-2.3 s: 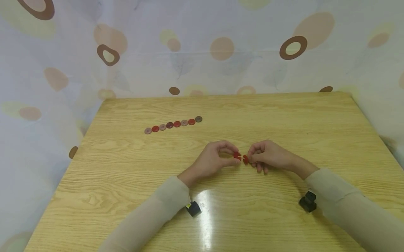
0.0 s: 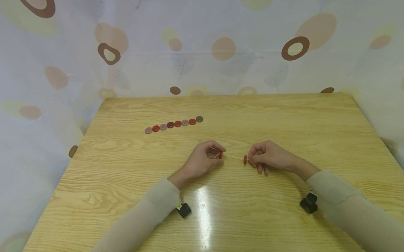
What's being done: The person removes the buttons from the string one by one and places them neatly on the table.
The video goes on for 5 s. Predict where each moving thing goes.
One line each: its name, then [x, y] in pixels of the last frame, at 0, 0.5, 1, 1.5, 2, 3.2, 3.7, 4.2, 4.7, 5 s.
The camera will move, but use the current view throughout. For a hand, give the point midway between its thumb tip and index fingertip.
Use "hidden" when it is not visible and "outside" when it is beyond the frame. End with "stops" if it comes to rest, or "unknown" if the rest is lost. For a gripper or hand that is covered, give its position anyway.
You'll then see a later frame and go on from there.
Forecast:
red button: [221, 154] [218, 154] [215, 153] [211, 153] [209, 152] [203, 151] [201, 150] [198, 149] [196, 148] [195, 147]
yellow string: [231, 156] [230, 156] [227, 156] [226, 155] [224, 155] [222, 154] [222, 154] [222, 154] [222, 153] [222, 158]
left hand: [228, 155] [225, 154] [223, 153] [219, 152] [217, 152] [211, 151] [209, 150] [206, 149] [203, 148] [202, 147]

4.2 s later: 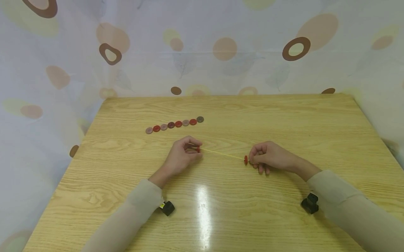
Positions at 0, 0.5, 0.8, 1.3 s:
red button: [198, 149] [196, 148] [195, 147] [194, 136]
left hand: [206, 149] [204, 148] [203, 147] [203, 136]

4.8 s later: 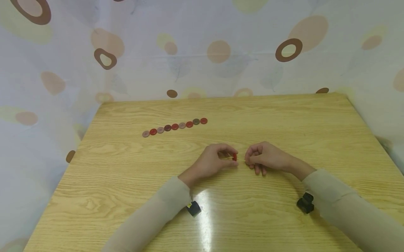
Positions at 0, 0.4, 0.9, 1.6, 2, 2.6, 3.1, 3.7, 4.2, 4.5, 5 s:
red button: [235, 157] [230, 155] [227, 155] [224, 154] [221, 154] [218, 153] [215, 152] [210, 152] [207, 150] [204, 150] [201, 150]
yellow string: [240, 159] [237, 157] [235, 157] [233, 157] [232, 157] [230, 156] [228, 156] [226, 156] [224, 155] stops
left hand: [241, 157] [237, 155] [234, 156] [230, 154] [228, 154] [225, 153] [222, 153] [217, 151] [214, 151] [212, 150] [208, 150]

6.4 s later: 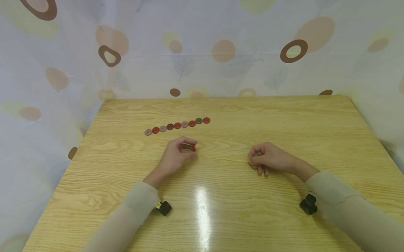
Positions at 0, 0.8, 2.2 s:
red button: [194, 148] [209, 125] [214, 120]
left hand: [202, 148] [216, 124] [214, 122]

